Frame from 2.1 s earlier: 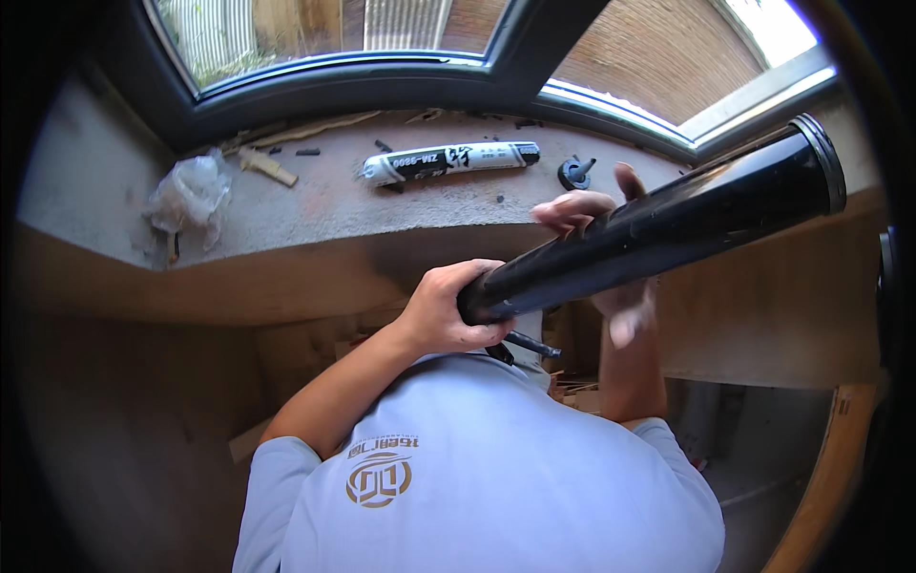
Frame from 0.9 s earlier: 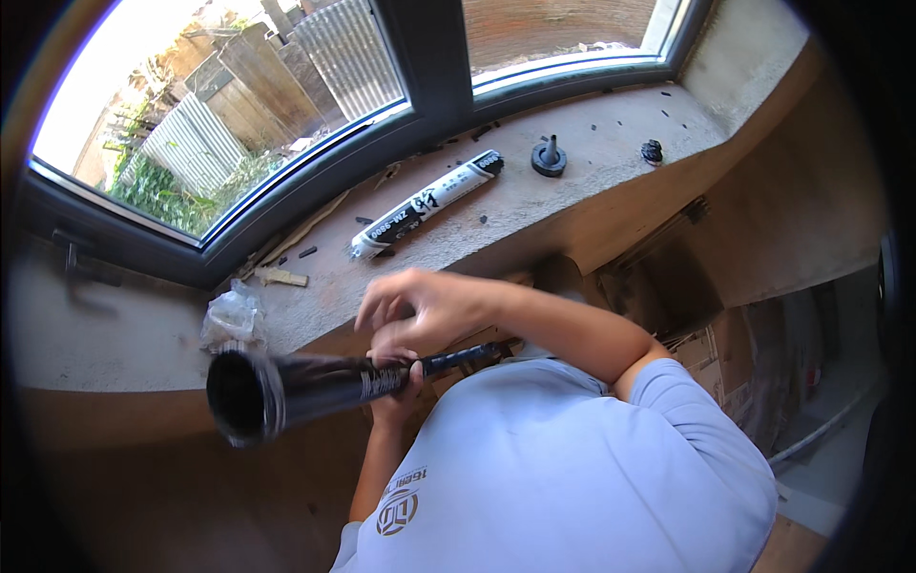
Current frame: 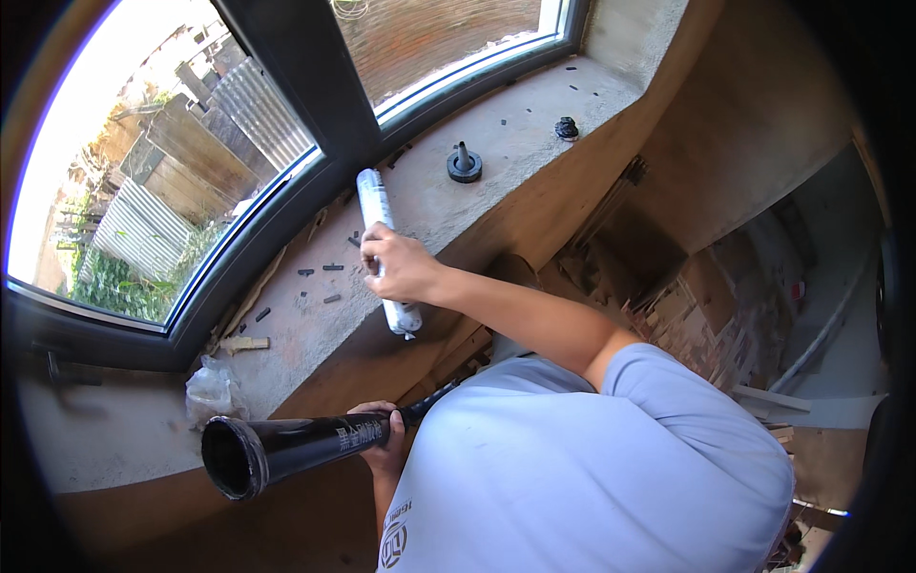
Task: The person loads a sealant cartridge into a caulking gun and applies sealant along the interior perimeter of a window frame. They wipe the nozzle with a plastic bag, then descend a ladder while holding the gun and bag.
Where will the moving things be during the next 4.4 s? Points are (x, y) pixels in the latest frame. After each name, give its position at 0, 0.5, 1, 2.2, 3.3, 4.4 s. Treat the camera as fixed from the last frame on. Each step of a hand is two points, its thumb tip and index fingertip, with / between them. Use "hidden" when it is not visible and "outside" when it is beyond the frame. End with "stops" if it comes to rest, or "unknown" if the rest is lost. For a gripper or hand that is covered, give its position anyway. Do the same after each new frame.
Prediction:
black caulking gun: (315, 440) (325, 425) (334, 433) (335, 439) (339, 433) (354, 429)
white sealant sausage cartridge: (386, 255) (499, 262) (507, 252) (490, 273) (561, 228) (527, 239)
right hand: (365, 280)/(368, 267) (478, 295)/(481, 258) (483, 279)/(487, 261) (479, 302)/(489, 287) (518, 316)/(501, 280) (503, 293)/(505, 283)

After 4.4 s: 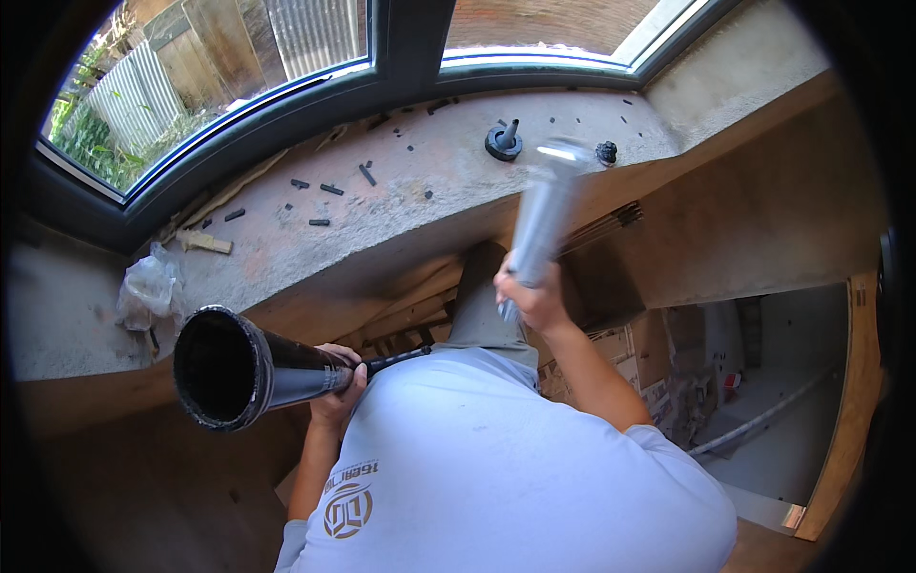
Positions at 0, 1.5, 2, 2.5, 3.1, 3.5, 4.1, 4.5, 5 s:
black caulking gun: (296, 372) (305, 362) (325, 349) (376, 335) (377, 324) (356, 336) (359, 353) (365, 347) (355, 350)
white sealant sausage cartridge: (535, 236) (483, 240) (524, 249) (623, 289) (421, 258) hidden hidden hidden hidden
grey nozzle with black screw cap: (504, 142) (504, 142) (504, 142) (504, 142) (504, 142) (504, 142) (491, 143) (360, 326) (365, 302)
left hand: (364, 367)/(346, 357) (364, 364)/(348, 353) (368, 357)/(354, 348) (391, 364)/(373, 336) (390, 352)/(369, 328) (377, 363)/(360, 345) (375, 367)/(354, 349) (384, 365)/(365, 344) (383, 370)/(364, 342)
right hand: (501, 279)/(505, 270) (468, 268)/(476, 255) (484, 279)/(493, 265) (749, 323)/(724, 219) (390, 362)/(344, 262) (517, 175)/(529, 168) (509, 133)/(501, 124) (393, 364)/(349, 303) (370, 380)/(320, 272)

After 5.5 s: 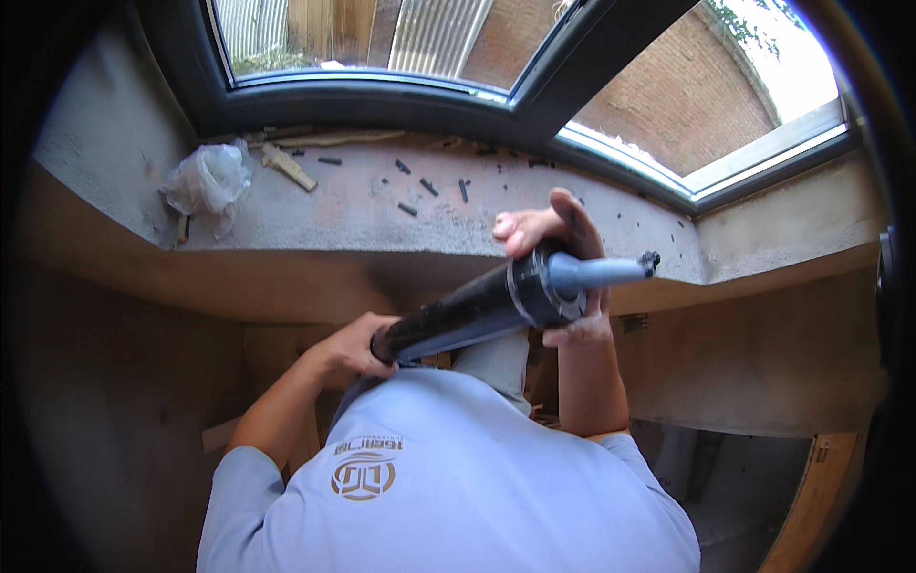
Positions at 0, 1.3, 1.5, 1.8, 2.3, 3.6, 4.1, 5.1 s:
black caulking gun: (447, 321) (452, 308) (442, 300) (441, 312) (349, 302) (494, 227) (476, 263) (286, 340)
grey nozzle with black screw cap: (565, 278) (568, 263) (551, 248) (554, 262) (368, 226) outside (483, 168) (275, 257)
left hand: (394, 372)/(411, 346) (399, 361)/(396, 339) (400, 350)/(392, 330) (398, 358)/(394, 335) (362, 350)/(352, 335) (533, 315)/(532, 307) (501, 321)/(497, 311) (318, 407)/(300, 400)
right hand: (549, 343)/(553, 187) (558, 314)/(552, 173) (516, 289)/(546, 184) (516, 288)/(538, 189) (492, 293)/(497, 174) (634, 365)/(602, 318) (599, 345)/(562, 310) (224, 173)/(221, 155)

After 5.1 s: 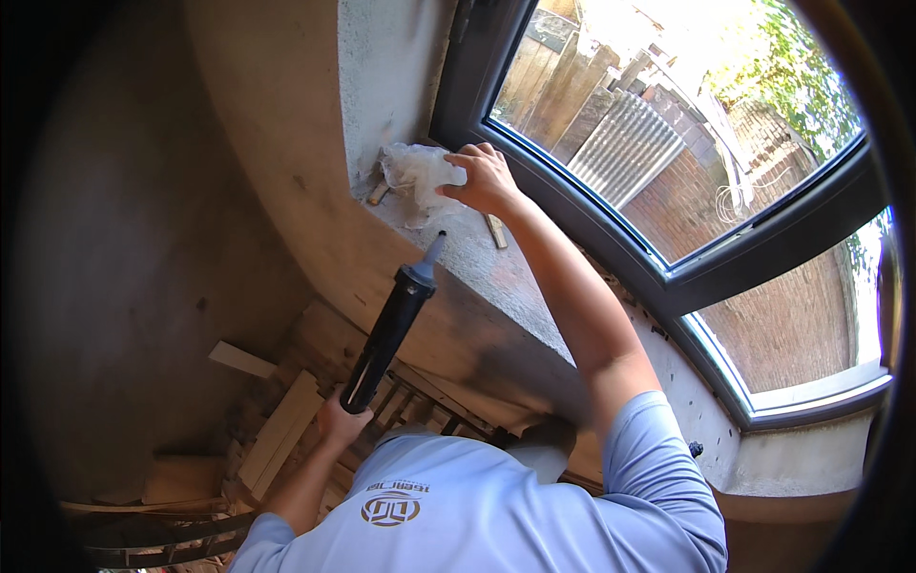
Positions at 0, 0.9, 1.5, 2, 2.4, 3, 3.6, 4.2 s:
black caulking gun: (384, 340) (383, 334) (370, 340) (373, 353) (371, 344) (364, 339) (369, 337) (367, 322)
grey nozzle with black screw cap: (421, 272) (430, 260) (430, 270) (437, 280) (438, 279) (433, 272) (442, 273) (431, 253)
crumpled clear plastic bag: (419, 178) (418, 198) (420, 204) (421, 210) (427, 210) (427, 206) (429, 212) (433, 204)
left hand: (369, 408)/(357, 392) (363, 407)/(349, 384) (339, 403)/(322, 382) (340, 408)/(325, 390) (328, 397)/(313, 379) stops
right hand: (441, 181)/(446, 165) (448, 249)/(435, 245) (452, 259)/(445, 244) (462, 274)/(463, 261) (465, 269)/(472, 263) (472, 252)/(471, 253) (484, 249)/(483, 252) (479, 223)/(470, 224)

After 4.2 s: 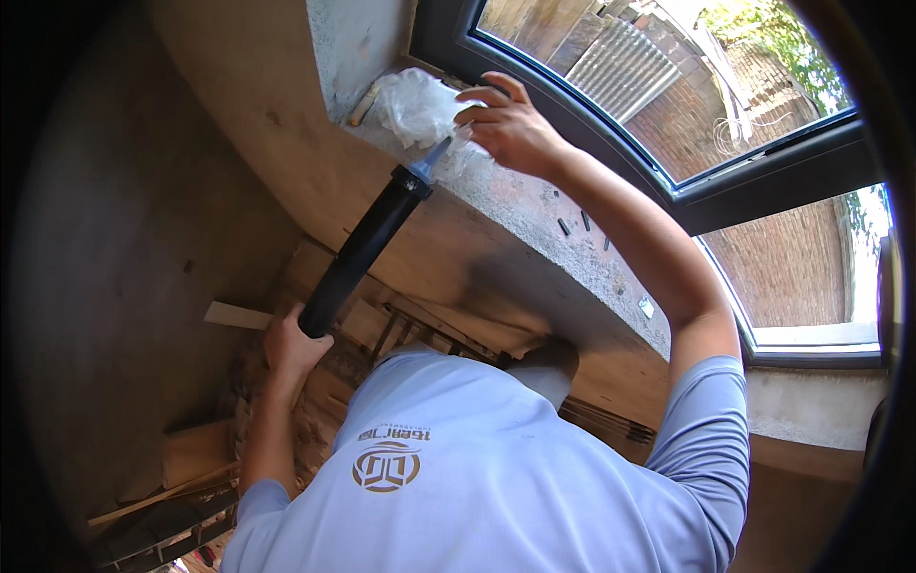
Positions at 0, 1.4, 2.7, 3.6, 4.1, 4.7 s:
black caulking gun: (358, 252) (451, 245) (608, 159) (635, 122) (643, 108) (645, 90)
grey nozzle with black screw cap: (421, 172) (548, 180) (767, 155) stops
crumpled clear plastic bag: (422, 112) (644, 193) stops
left hand: (327, 338)/(310, 315) (403, 321)/(401, 294) (374, 333)/(414, 257) (407, 244)/(442, 204) (420, 199)/(449, 181) (415, 158)/(431, 149)
right hand: (473, 134)/(463, 135) (520, 289)/(509, 209) (733, 157)/(690, 119) (739, 132)/(713, 114) (746, 130)/(717, 108) (752, 127)/(718, 99)

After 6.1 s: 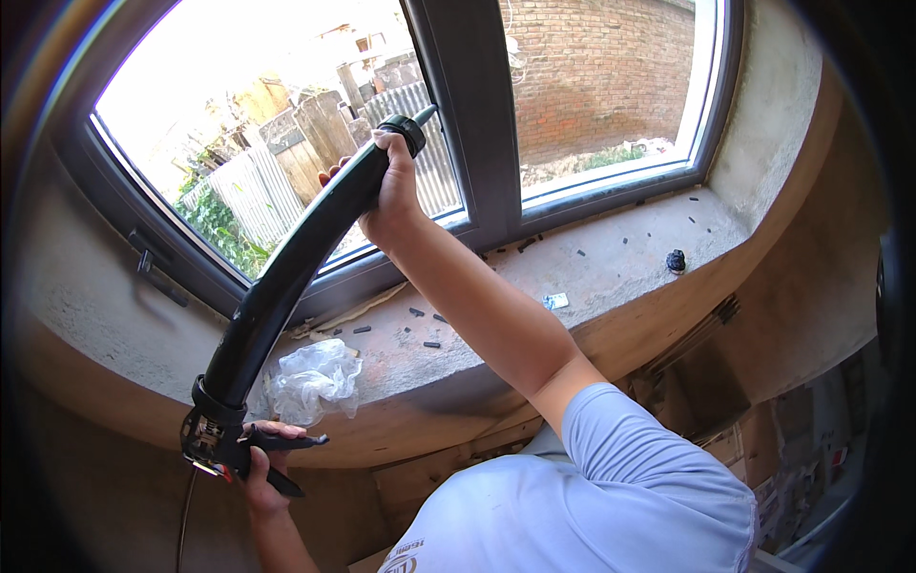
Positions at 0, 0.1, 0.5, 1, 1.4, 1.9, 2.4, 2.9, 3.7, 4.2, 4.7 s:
black caulking gun: (286, 272) (286, 271) (286, 270) (286, 269) (288, 269) (291, 270) (295, 273) (299, 286) (336, 331) (349, 330) (354, 333)
grey nozzle with black screw cap: (409, 129) (410, 128) (411, 128) (411, 128) (411, 128) (411, 130) (415, 138) (420, 155) (423, 228) (439, 227) (447, 236)
left hand: (253, 447)/(268, 429) (253, 452)/(269, 430) (253, 450)/(268, 427) (249, 447)/(269, 426) (251, 446)/(268, 427) (251, 449)/(265, 414) (252, 448)/(267, 411) (253, 450)/(270, 411) (281, 479)/(297, 445) (281, 475)/(304, 445) (299, 474)/(315, 441)
right hand: (380, 136)/(360, 150) (379, 137)/(361, 149) (380, 137)/(360, 150) (379, 136)/(361, 149) (380, 137)/(360, 150) (381, 136)/(358, 151) (387, 143)/(362, 164) (399, 152)/(366, 178) (399, 233)/(391, 248) (422, 227)/(399, 240) (418, 231)/(423, 256)

